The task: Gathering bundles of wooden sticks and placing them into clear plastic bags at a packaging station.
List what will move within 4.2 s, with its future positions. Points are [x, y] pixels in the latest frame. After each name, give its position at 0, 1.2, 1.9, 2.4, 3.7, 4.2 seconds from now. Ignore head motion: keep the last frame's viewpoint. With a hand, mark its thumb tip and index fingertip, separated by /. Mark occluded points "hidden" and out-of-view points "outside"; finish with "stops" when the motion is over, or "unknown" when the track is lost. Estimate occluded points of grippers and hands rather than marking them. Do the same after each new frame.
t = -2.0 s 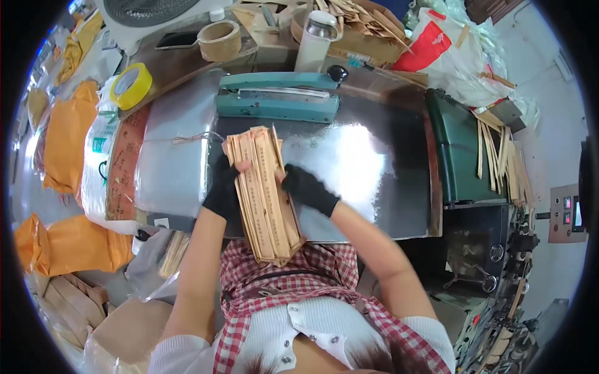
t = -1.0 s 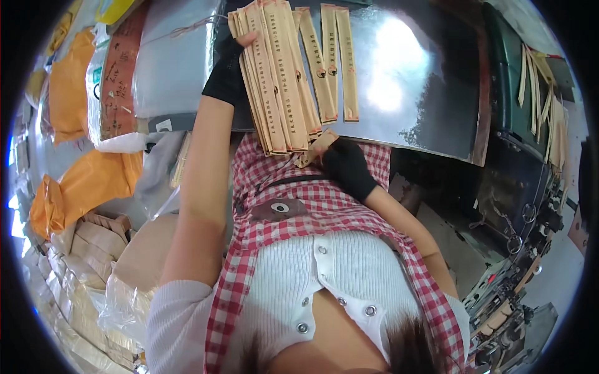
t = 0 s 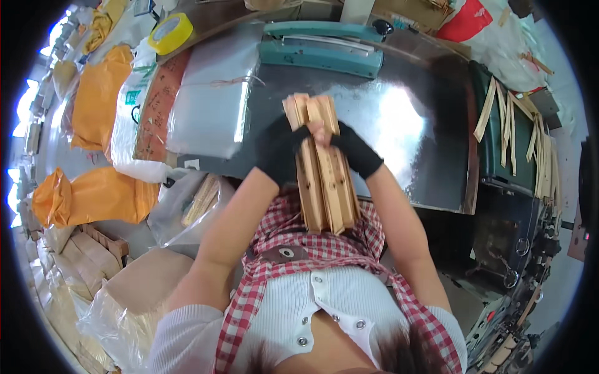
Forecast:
bundle of tan chopstick sleeves: [323, 166] [325, 190] [336, 186] [321, 190] [301, 189] [323, 176]
small clear plastic bag: hidden [197, 101] [209, 100] [199, 111] [197, 110] [270, 105]
left hand: [317, 126]/[317, 114] [334, 140]/[363, 127] [218, 121]/[212, 117] [252, 111]/[256, 113] [231, 106]/[233, 111] [332, 202]/[331, 194]
right hand: [320, 139]/[315, 120] [343, 126]/[305, 93] [349, 126]/[333, 122] [307, 123]/[298, 129] [268, 135]/[265, 137] [344, 136]/[318, 132]

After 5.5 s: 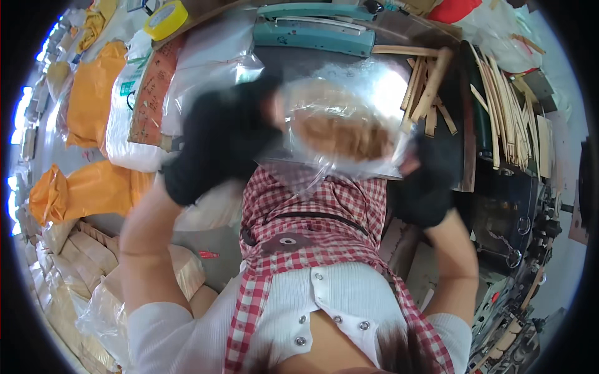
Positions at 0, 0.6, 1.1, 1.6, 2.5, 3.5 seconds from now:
bundle of tan chopstick sleeves: [339, 131] [342, 106] [313, 101] [314, 80] [311, 81] hidden
small clear plastic bag: [342, 126] [343, 99] [311, 94] [315, 76] [311, 78] hidden
large clear bag of sleeve packs: [208, 208] [208, 208] [208, 208] [208, 208] [208, 208] [210, 195]
left hand: [273, 123]/[277, 95] [314, 28]/[323, 36] [313, 114]/[301, 89] [310, 57]/[312, 54] [301, 90]/[294, 76] [170, 232]/[164, 227]
right hand: [397, 163]/[408, 160] [361, 81]/[390, 19] [324, 12]/[327, 1] outside [357, 40]/[383, 27] [186, 206]/[187, 206]

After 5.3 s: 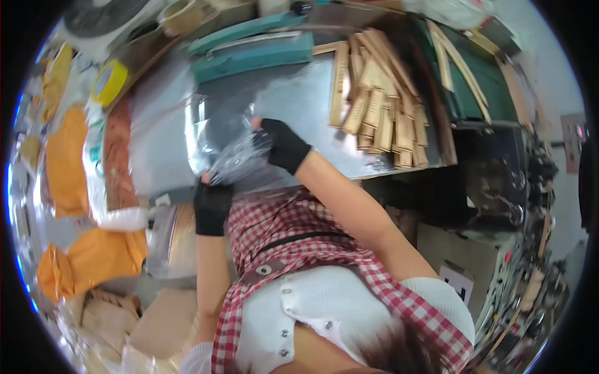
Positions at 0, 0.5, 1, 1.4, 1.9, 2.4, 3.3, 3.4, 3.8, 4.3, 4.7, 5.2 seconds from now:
bundle of tan chopstick sleeves: [384, 98] [384, 98] [369, 96] [345, 153] [334, 159] [326, 153] [373, 114] [370, 109] [367, 123] [374, 89] [381, 122] [374, 96]
small clear plastic bag: [239, 157] [250, 141] stops
small bunch of tan chopstick sleeves: [459, 67] [437, 45] hidden hidden hidden hidden hidden hidden hidden hidden hidden hidden
left hand: [217, 179]/[215, 170] [317, 100]/[324, 78] [358, 62]/[342, 65] [353, 138]/[338, 113] [341, 142]/[334, 125] [332, 130]/[332, 130] [375, 144]/[352, 59] [373, 156]/[356, 61] [375, 134]/[345, 59] [391, 52]/[384, 46] [381, 81]/[379, 68] [392, 113]/[374, 42]
right hand: [255, 126]/[254, 130] [444, 64]/[456, 64] [400, 80]/[409, 80] [377, 151]/[378, 138] [351, 152]/[339, 149] [336, 145]/[336, 130] [373, 124]/[347, 110] [386, 102]/[355, 91] [407, 97]/[371, 84] [387, 61]/[389, 52] [386, 89]/[374, 85] [359, 123]/[366, 86]

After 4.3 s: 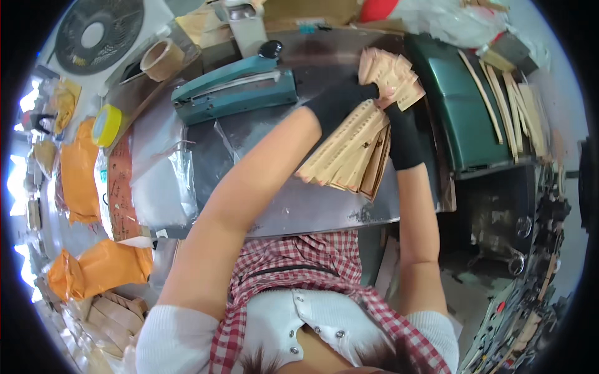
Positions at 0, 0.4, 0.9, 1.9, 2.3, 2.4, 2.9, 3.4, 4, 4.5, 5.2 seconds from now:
bundle of tan chopstick sleeves: [363, 136] [375, 166] [353, 154] [328, 269] [301, 256] [302, 256] [315, 242] [317, 236] [316, 240] [281, 213] [276, 101]
small clear plastic bag: [225, 154] [225, 154] [225, 154] [225, 154] [233, 180] [229, 185] [305, 182] [307, 174] [307, 192] [258, 175] [274, 109]
left hand: [379, 97]/[374, 86] [372, 125]/[373, 107] [357, 195]/[342, 103] [275, 241]/[259, 223] [243, 200]/[239, 197] [251, 216]/[249, 212] [269, 235]/[264, 227] [275, 202]/[270, 193] [277, 240]/[276, 239] [245, 220]/[234, 212] [168, 171]/[161, 154]
right hand: [375, 106]/[382, 91] [379, 133]/[369, 125] [333, 188]/[338, 151] [351, 245]/[330, 224] [277, 216]/[267, 210] [265, 215]/[255, 198] [328, 213]/[308, 202] [327, 209]/[305, 198] [319, 211]/[311, 199] [289, 196]/[296, 180] [306, 136]/[318, 122]

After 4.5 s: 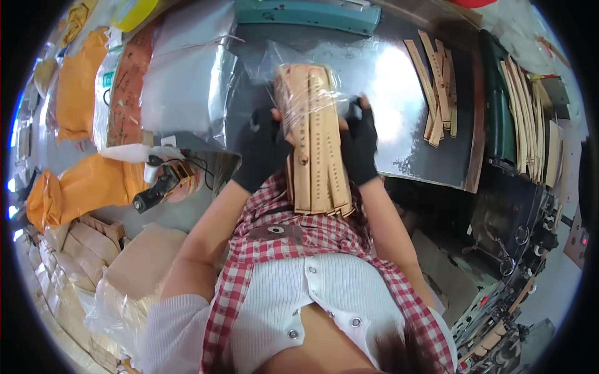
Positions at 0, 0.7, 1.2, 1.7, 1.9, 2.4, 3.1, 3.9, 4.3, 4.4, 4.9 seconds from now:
bundle of tan chopstick sleeves: [314, 140] [366, 23] [334, 65] [334, 65] [334, 65] [334, 65] [327, 65] [381, 20] [355, 105] [358, 157] [337, 81]
small clear plastic bag: [301, 93] [360, 30] [337, 70] [337, 70] [337, 70] [337, 70] [328, 70] [387, 13] [355, 100] [346, 159] [338, 70]
large clear bag of sleeve packs: [188, 190] [188, 190] [188, 190] [217, 194] [190, 203] [176, 190] [175, 196] [174, 203] stops
teal heat sealer: [307, 13] [307, 13] [307, 13] [307, 13] [307, 13] [307, 13] [307, 13] [307, 13] [307, 13] [307, 13] outside
left hand: [286, 133]/[277, 121] [257, 28]/[254, 8] [239, 217]/[226, 207] [235, 191]/[236, 180] [176, 215]/[178, 216] [211, 207]/[198, 190] [331, 134]/[324, 124] outside [309, 136]/outside [302, 163]/[299, 31] [340, 57]/[338, 41]
right hand: [344, 119]/[353, 106] [469, 56]/[472, 53] [375, 189]/[379, 182] [317, 180]/[323, 177] [253, 195]/[254, 188] [263, 174]/[260, 166] [382, 127]/[389, 119] unknown

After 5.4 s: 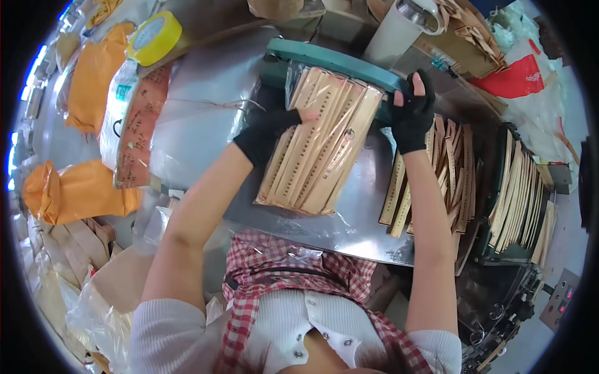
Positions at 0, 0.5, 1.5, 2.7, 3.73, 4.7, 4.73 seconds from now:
bundle of tan chopstick sleeves: [320, 140] [321, 143] [119, 222] hidden hidden hidden hidden
small clear plastic bag: [322, 136] [322, 138] [116, 225] hidden hidden hidden hidden
small clear plastic bag: [295, 229] [295, 229] [295, 229] [295, 229] [274, 189] [262, 119] [262, 119]
large clear bag of sleeve packs: [161, 224] [161, 224] [161, 224] [187, 218] [177, 215] stops
teal heat sealer: [332, 70] [332, 66] [363, 73] stops
small bunch of tan chopstick sleeves: hidden hidden hidden [513, 224] [513, 224] [519, 194] [514, 181]
left hand: [312, 116]/[317, 104] [252, 199]/[249, 179] [166, 227]/[159, 223] [153, 250]/[148, 244] [235, 179]/[246, 180] [349, 193]/[337, 160] [371, 197]/[367, 164]
right hand: [397, 88]/[409, 72] [392, 86]/[419, 73] [123, 242]/[112, 221] [181, 246]/[177, 242] [318, 150]/[306, 163] [506, 187]/[512, 186] [501, 189]/[505, 185]

